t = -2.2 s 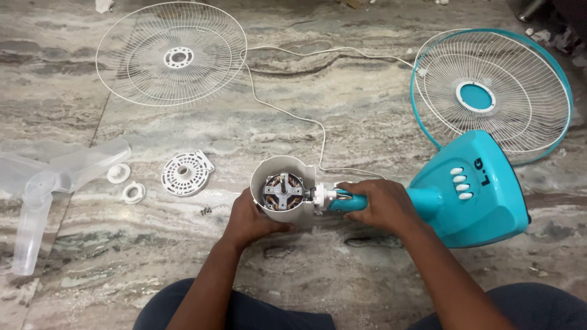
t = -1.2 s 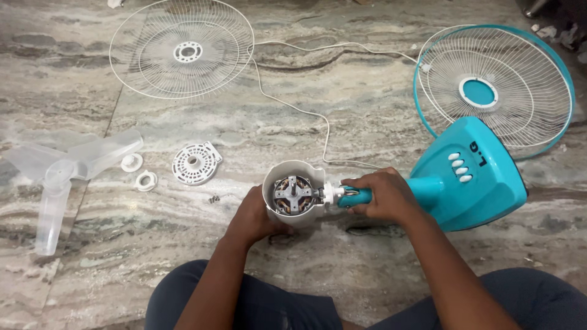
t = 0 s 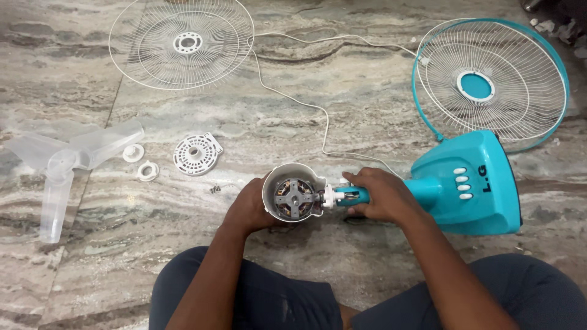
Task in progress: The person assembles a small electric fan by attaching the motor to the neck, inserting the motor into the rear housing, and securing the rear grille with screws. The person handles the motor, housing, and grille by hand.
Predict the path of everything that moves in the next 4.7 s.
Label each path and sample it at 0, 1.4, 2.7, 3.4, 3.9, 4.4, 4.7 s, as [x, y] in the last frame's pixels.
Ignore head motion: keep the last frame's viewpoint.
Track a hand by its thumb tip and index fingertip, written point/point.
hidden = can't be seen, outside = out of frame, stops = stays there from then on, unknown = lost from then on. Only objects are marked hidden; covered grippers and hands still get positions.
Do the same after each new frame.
left hand: [293, 219]/[288, 181] [296, 220]/[284, 178] [284, 221]/[277, 175] [237, 185]/[230, 164] [248, 174]/[239, 164] [268, 204]/[267, 174] [288, 227]/[280, 183]
right hand: [351, 214]/[344, 175] [341, 212]/[343, 171] [337, 209]/[344, 167] [338, 208]/[341, 169] [340, 213]/[339, 173] [340, 215]/[337, 169] [339, 212]/[332, 169]

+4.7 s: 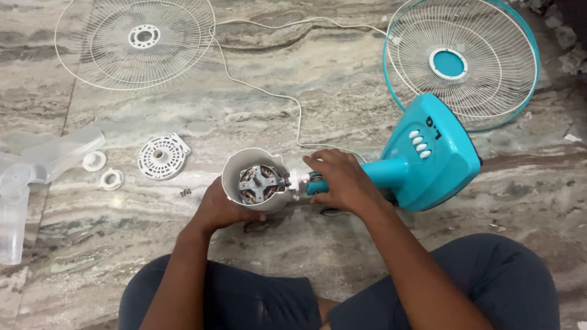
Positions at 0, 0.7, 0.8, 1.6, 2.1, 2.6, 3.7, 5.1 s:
teal fan body with white motor housing: [382, 173] [378, 172] [378, 167] [367, 165] [369, 164] [369, 164] [385, 174] [390, 171]
yellow-handled screwdriver: hidden hidden hidden hidden [493, 92] [291, 214] stops
left hand: [263, 220]/[254, 176] [264, 212]/[252, 169] [263, 211]/[250, 167] [256, 214]/[246, 163] [263, 214]/[245, 162] [262, 213]/[245, 161] [273, 211]/[253, 164] [176, 169]/[153, 151]
right hand: [314, 202]/[304, 159] [416, 153]/[444, 134] [415, 143]/[440, 127] [441, 134]/[446, 129] [457, 123]/[481, 111] [316, 224]/[309, 212] [329, 197]/[323, 169] [330, 194]/[324, 172]

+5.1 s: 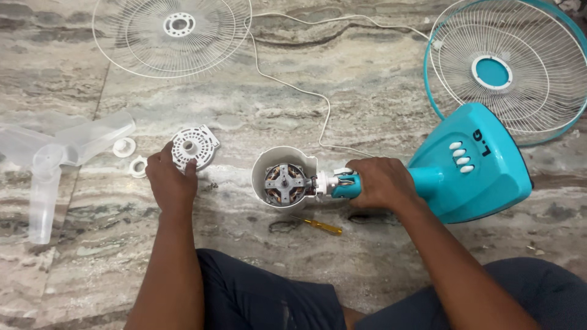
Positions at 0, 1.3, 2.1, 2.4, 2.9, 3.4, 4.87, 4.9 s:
round white vented motor cover: [193, 148] [254, 159] [272, 174] [280, 174] [281, 179] stops
left hand: [194, 164]/[172, 144] [266, 197]/[220, 121] [278, 213]/[266, 134] [280, 220]/[275, 139] [280, 223]/[272, 150] [283, 217]/[266, 147] [288, 219]/[267, 151] [289, 220]/[267, 151]
right hand: [355, 202]/[350, 177] [354, 205]/[348, 171] [354, 205]/[348, 173] [353, 204]/[348, 173] [354, 203]/[348, 171] [348, 204]/[345, 164] [306, 208]/[313, 165] [306, 208]/[313, 165]

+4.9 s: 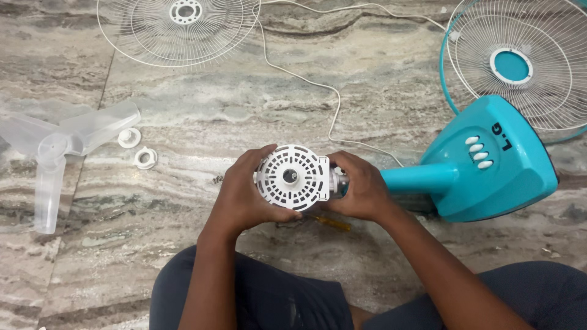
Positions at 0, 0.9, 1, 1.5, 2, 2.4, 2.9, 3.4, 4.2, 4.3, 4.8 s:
round white vented motor cover: [291, 178] [295, 180] [295, 181] [295, 178] [297, 175] [299, 170] [301, 169] [300, 170] [307, 169] stops
left hand: [296, 218]/[275, 147] [269, 160]/[269, 156] [271, 162]/[270, 152] [286, 212]/[276, 150] [288, 209]/[276, 148] [277, 185]/[275, 151] [278, 198]/[277, 151] [286, 195]/[274, 146] [289, 203]/[280, 147] [290, 199]/[279, 146] [296, 198]/[283, 150]
right hand: [314, 206]/[321, 162] [317, 203]/[321, 164] [316, 206]/[321, 163] [320, 203]/[324, 163] [320, 206]/[329, 139] [304, 202]/[316, 141] [305, 210]/[318, 142] [315, 205]/[319, 144] [323, 194]/[326, 144] [323, 194]/[325, 143] [328, 200]/[324, 143]

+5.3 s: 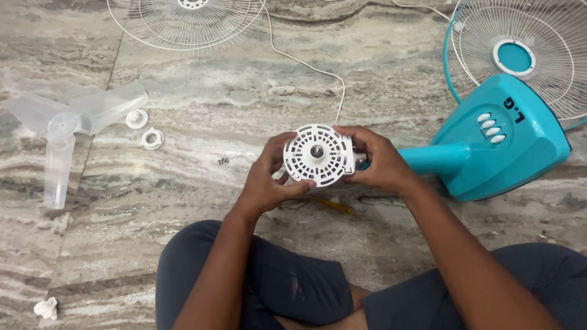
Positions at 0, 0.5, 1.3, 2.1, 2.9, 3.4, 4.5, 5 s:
left hand: [312, 186]/[293, 136] [316, 188]/[297, 132] [313, 191]/[297, 134] [320, 189]/[297, 131] [322, 194]/[293, 123] [318, 198]/[294, 133] [317, 198]/[293, 124] [317, 192]/[293, 126]
right hand: [339, 182]/[334, 131] [340, 187]/[332, 129] [337, 186]/[335, 134] [341, 145]/[335, 141] [355, 149]/[347, 119] [343, 183]/[341, 140] [324, 189]/[323, 124] [330, 197]/[329, 118]

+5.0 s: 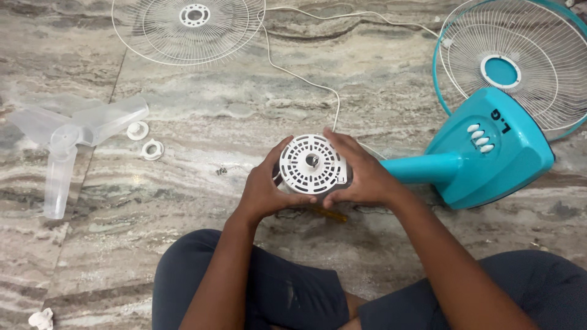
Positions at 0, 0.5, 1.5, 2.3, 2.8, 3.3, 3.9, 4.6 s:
round white vented motor cover: [312, 164] [312, 167] [315, 170] [315, 170] [316, 170] [316, 170] [316, 170] [317, 177]
small metal screw: hidden hidden hidden hidden hidden [227, 168] [265, 159] [288, 166]
left hand: [314, 203]/[290, 139] [316, 203]/[292, 141] [319, 205]/[294, 141] [319, 207]/[288, 136] [221, 161]/[219, 158] [218, 169]/[225, 167] [261, 157]/[262, 153] [285, 165]/[283, 163]
right hand: [326, 208]/[325, 131] [358, 192]/[351, 155] [359, 192]/[356, 164] [360, 191]/[357, 165] [360, 189]/[357, 162] [362, 191]/[359, 162] [361, 190]/[357, 163] [358, 187]/[354, 162]

